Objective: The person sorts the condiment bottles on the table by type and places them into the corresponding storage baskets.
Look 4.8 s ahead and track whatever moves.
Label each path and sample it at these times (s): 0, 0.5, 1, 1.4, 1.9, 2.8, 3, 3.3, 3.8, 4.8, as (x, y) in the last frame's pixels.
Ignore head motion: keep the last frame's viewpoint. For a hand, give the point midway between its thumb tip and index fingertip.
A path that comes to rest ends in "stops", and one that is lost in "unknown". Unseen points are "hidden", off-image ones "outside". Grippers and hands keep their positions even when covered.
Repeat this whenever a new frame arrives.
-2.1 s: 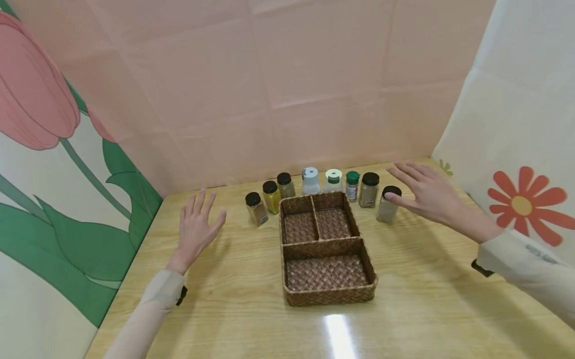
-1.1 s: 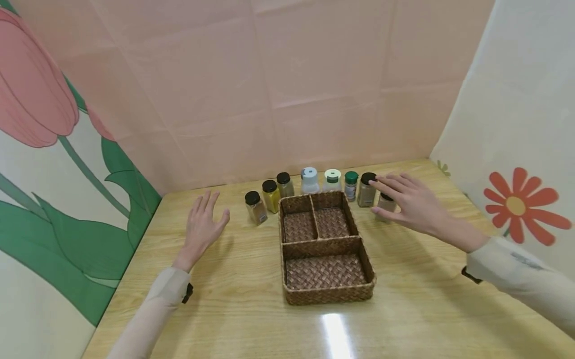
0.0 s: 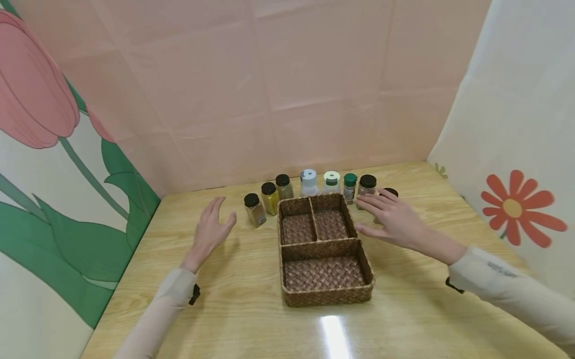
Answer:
left hand: (245, 204) (250, 203) (256, 202) (259, 201) (265, 199) (269, 198) (269, 198) (269, 198) stops
right hand: (371, 215) (365, 221) (365, 224) stops

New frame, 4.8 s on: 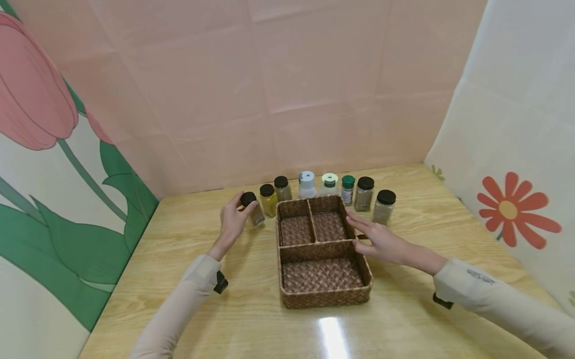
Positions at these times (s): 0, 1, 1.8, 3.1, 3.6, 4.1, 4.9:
black-capped jar of brown spice: (253, 208) (256, 202) (265, 197) (286, 201) (289, 207) (291, 210) (294, 212)
left hand: (265, 196) (269, 189) (278, 184) (300, 187) (305, 194) (308, 198) (311, 201)

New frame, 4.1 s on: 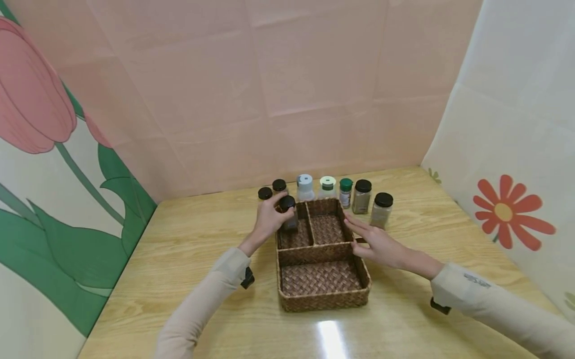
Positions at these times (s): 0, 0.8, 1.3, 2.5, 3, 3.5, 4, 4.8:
left hand: (306, 201) (309, 203) (310, 203) (306, 196) (299, 194) (296, 194) (290, 193) (288, 191)

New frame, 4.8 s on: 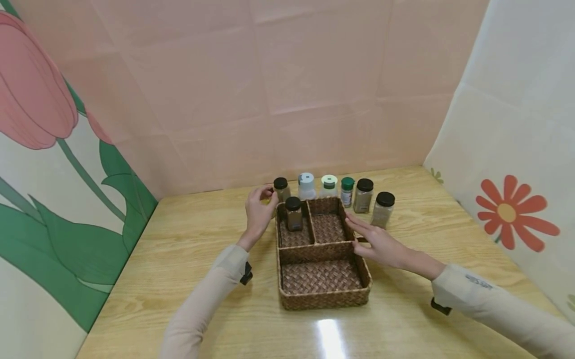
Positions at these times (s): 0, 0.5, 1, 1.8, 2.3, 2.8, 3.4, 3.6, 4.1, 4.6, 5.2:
left hand: (289, 190) (288, 187) (283, 187) (283, 191) (284, 189) (284, 190) (283, 190) (283, 188) (280, 186) (277, 183) (273, 181)

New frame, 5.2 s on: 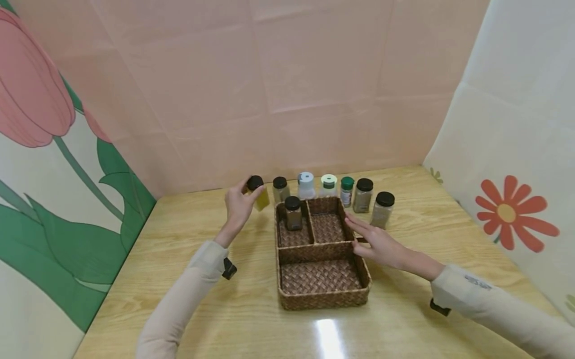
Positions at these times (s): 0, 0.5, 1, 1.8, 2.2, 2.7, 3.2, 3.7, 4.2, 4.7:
black-capped jar of yellow spice: (259, 192) (259, 194) (263, 195) (268, 197) (273, 198) (281, 203) (288, 209) (290, 215) (293, 222) (293, 226)
left hand: (273, 180) (273, 180) (276, 180) (282, 182) (288, 183) (296, 188) (303, 194) (307, 200) (310, 208) (311, 212)

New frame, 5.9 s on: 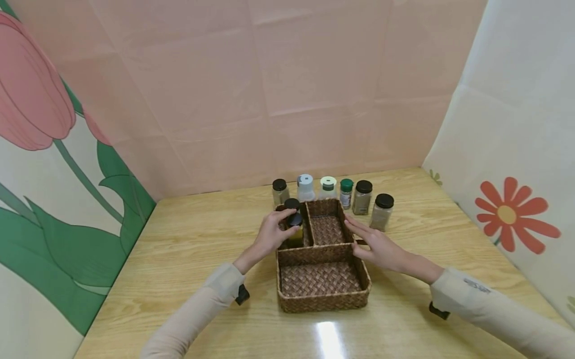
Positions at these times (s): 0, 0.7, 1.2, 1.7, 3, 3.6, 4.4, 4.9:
left hand: (313, 218) (311, 215) (310, 214) (311, 213) (294, 199) (291, 190) (293, 183) (297, 184)

